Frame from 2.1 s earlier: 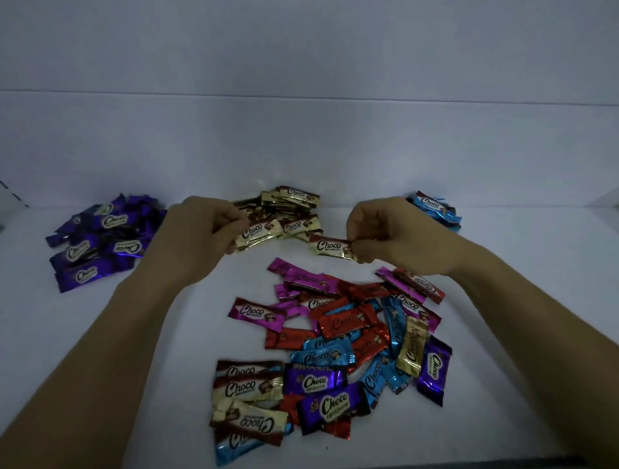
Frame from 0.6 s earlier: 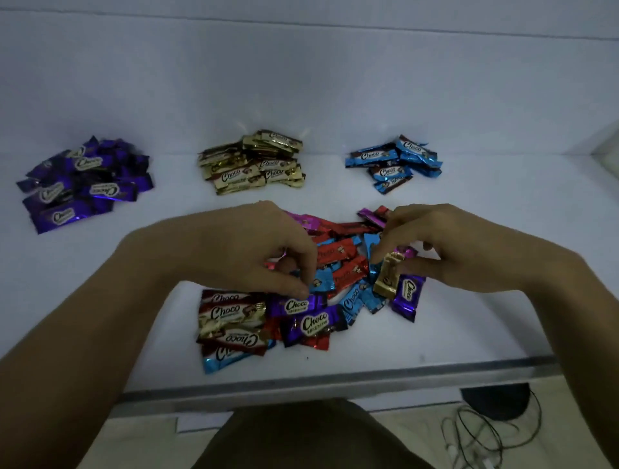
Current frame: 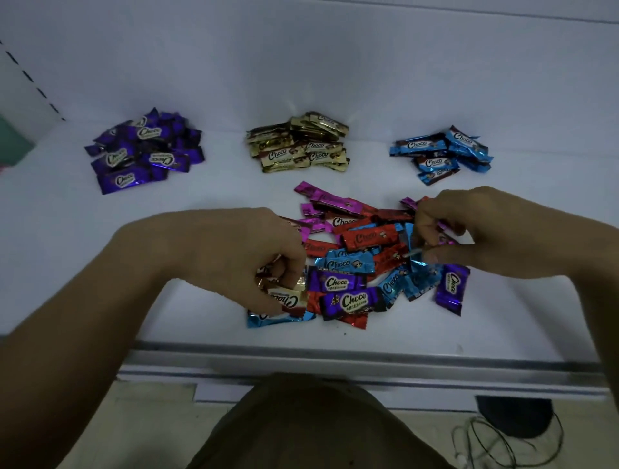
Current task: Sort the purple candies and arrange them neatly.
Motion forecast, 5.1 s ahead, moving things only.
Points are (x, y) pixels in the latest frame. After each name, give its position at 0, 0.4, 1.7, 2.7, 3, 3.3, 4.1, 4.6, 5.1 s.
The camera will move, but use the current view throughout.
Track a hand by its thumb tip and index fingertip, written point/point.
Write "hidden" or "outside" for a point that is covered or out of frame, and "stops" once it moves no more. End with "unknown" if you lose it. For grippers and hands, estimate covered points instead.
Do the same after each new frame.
gold Choco candy: (416, 252) (371, 199) (324, 143) stops
gold Choco candy: (287, 242) (292, 196) (275, 145) (275, 145) hidden hidden hidden hidden hidden
gold Choco candy: (274, 285) (274, 285) (274, 285) (273, 227) (283, 153) (286, 151) stops
blue and brown Choco candy: (273, 271) (273, 271) (273, 271) (273, 271) (273, 271) (273, 271) (272, 273) (267, 267) (264, 257)
blue and brown Choco candy: (345, 263) (345, 263) (345, 263) (345, 263) (345, 263) (345, 263) (340, 258) (338, 227) (339, 220)
right hand: (424, 261)/(438, 247) (371, 213)/(374, 201) (290, 206)/(286, 196) (311, 217)/(306, 217) (347, 189)/(344, 191) (337, 203)/(333, 201) (349, 261)/(347, 250) (346, 241)/(343, 225) (346, 230)/(326, 205)

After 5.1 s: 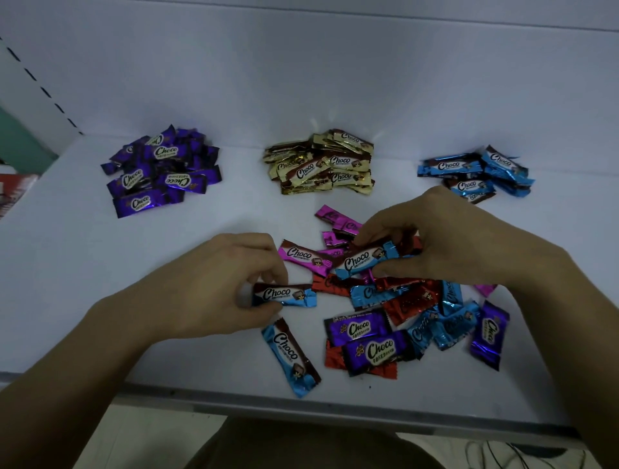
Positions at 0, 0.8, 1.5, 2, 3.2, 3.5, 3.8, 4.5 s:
blue and brown Choco candy: (283, 295) (407, 184) (451, 160) (450, 164) (450, 164) hidden hidden hidden
blue and brown Choco candy: (291, 357) (291, 357) (291, 357) (291, 357) (296, 278) (343, 214) (421, 161) (446, 159)
blue and brown Choco candy: (366, 259) (464, 179) (505, 155) (496, 190) stops
blue Choco candy: (375, 294) (375, 294) (375, 294) (375, 294) (377, 245) (400, 218) (473, 139) (497, 152)
left hand: (281, 310)/(283, 291) (398, 195)/(395, 179) (443, 166)/(433, 144) (363, 260)/(367, 248) (291, 281)/(286, 267) (333, 224)/(332, 217) (407, 166)/(404, 154) (438, 159)/(422, 158)
right hand: (375, 273)/(352, 241) (461, 192)/(462, 171) (493, 162)/(501, 137) (408, 239)/(395, 223) (373, 248)/(357, 229) (416, 208)/(402, 197) (504, 127)/(496, 124) (518, 132)/(522, 133)

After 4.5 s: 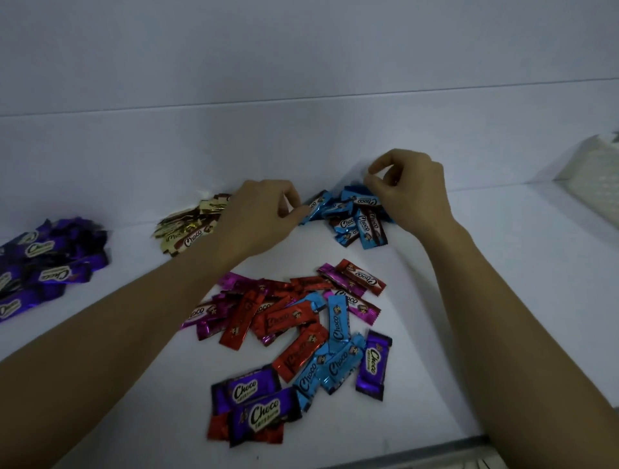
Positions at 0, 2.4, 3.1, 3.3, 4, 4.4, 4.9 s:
blue and brown Choco candy: (314, 206) hidden (303, 213) stops
purple Choco candy: (245, 389) (110, 346) (25, 305) hidden hidden hidden hidden
purple Choco candy: (264, 415) (178, 299) (74, 276) stops
purple Choco candy: (373, 364) (373, 364) (373, 364) (373, 364) (374, 367) (375, 363) (302, 330)
left hand: (309, 206)/(298, 207) (88, 364)/(76, 351) (29, 310)/(19, 292) (93, 289)/(87, 268) (331, 336)/(334, 309) (351, 376)/(350, 343) (307, 344)/(308, 310)
right hand: (367, 173)/(371, 173) (180, 310)/(180, 292) (80, 276)/(95, 253) (161, 269)/(160, 251) (396, 365)/(363, 342) (387, 371)/(370, 345) (348, 314)/(332, 306)

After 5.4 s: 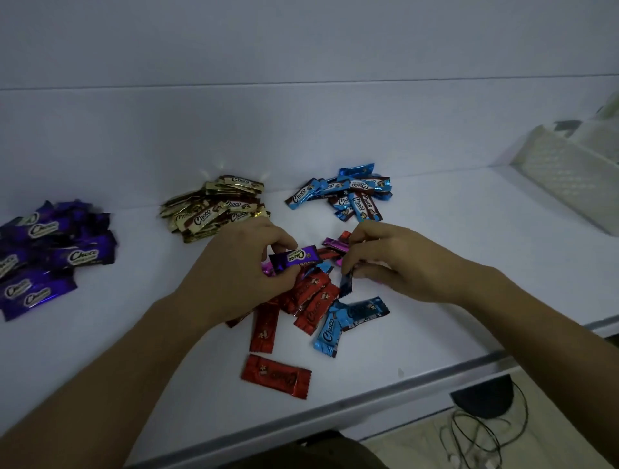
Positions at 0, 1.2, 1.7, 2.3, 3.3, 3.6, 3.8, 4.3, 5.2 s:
purple Choco candy: (294, 257) (92, 215) (104, 221) (118, 227) stops
blue Choco candy: (345, 278) (309, 198) hidden hidden hidden hidden hidden hidden hidden
blue and brown Choco candy: hidden (319, 267) (319, 267) (319, 267) (300, 253) (294, 244) (294, 240) (326, 191) (323, 199)
blue Choco candy: (363, 312) (363, 312) (363, 312) (363, 312) (363, 312) (365, 313) (358, 288) (351, 183) hidden
left hand: (299, 269)/(296, 248) (103, 221)/(91, 220) (170, 221)/(169, 211) (305, 300)/(308, 286) (289, 258)/(291, 254) (286, 249)/(288, 246) (285, 245)/(283, 246) (318, 188)/(315, 193) (292, 249)/(283, 245)
right hand: (354, 273)/(342, 269) (297, 202)/(293, 201) (291, 232)/(285, 229) (325, 282)/(302, 264) (344, 295)/(342, 281) (355, 320)/(350, 304) (353, 289)/(356, 281) (367, 182)/(362, 177) (334, 304)/(319, 300)

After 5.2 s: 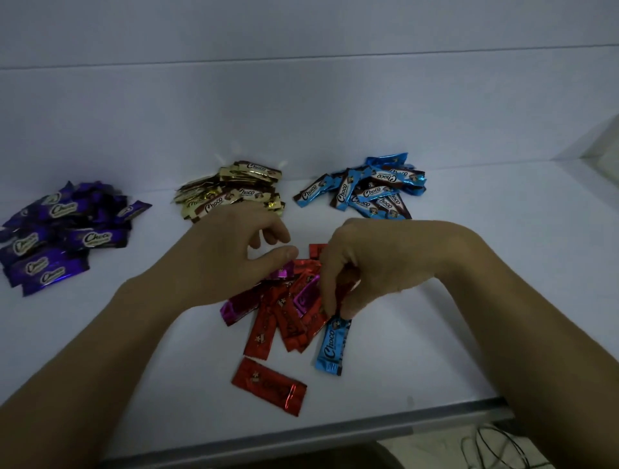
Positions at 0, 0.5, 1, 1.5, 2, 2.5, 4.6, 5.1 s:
blue Choco candy: (334, 344) (332, 339) (338, 314) (370, 180) hidden hidden hidden hidden
bunch of red candies: hidden hidden hidden (285, 313) (285, 313) (285, 313) (278, 278) (286, 235)
left hand: (297, 247)/(290, 241) (291, 269)/(294, 256) (289, 264)/(291, 254) (282, 257)/(286, 246) (245, 253)/(250, 257) (250, 263)/(260, 261) (267, 290)/(272, 266) (294, 268)/(279, 228)
right hand: (340, 313)/(324, 306) (336, 299)/(320, 279) (344, 315)/(346, 312) (376, 188)/(380, 195) (365, 232)/(378, 234) (332, 259)/(325, 261) (331, 316)/(310, 285) (297, 245)/(291, 235)

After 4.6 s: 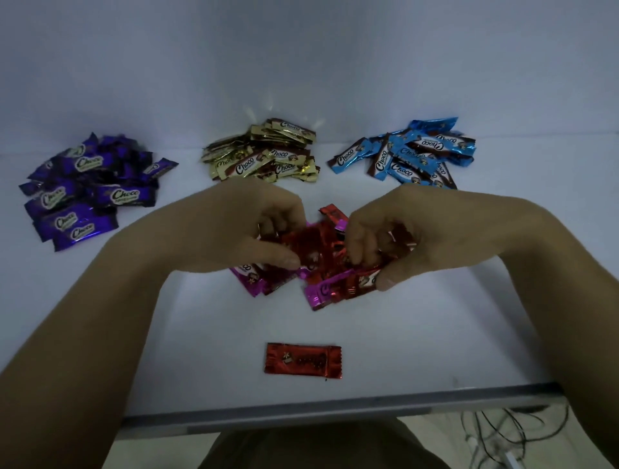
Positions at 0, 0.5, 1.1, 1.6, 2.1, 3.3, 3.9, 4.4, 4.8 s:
bunch of red candies: (317, 247) (330, 201) (465, 140) (529, 144) stops
bunch of red candies: hidden (338, 265) (338, 265) (338, 265) (338, 265) (332, 267) (329, 248) (328, 245) (330, 241)
bunch of pink candies: (255, 277) (255, 277) (255, 277) (255, 277) (255, 277) (259, 279) (246, 287) (242, 285) (250, 285)
left hand: (307, 259)/(312, 234) (337, 237)/(322, 193) (348, 228)/(346, 201) (365, 237)/(374, 196) (348, 231)/(359, 196) (310, 272)/(330, 236) (288, 271)/(303, 245) (285, 268)/(293, 231) (287, 272)/(288, 234)
right hand: (373, 290)/(350, 256) (340, 213)/(332, 202) (473, 141)/(476, 144) (535, 144)/(550, 156) (430, 197)/(436, 166) (339, 266)/(328, 242) (332, 244)/(326, 216) (328, 244)/(325, 218) (333, 239)/(343, 228)

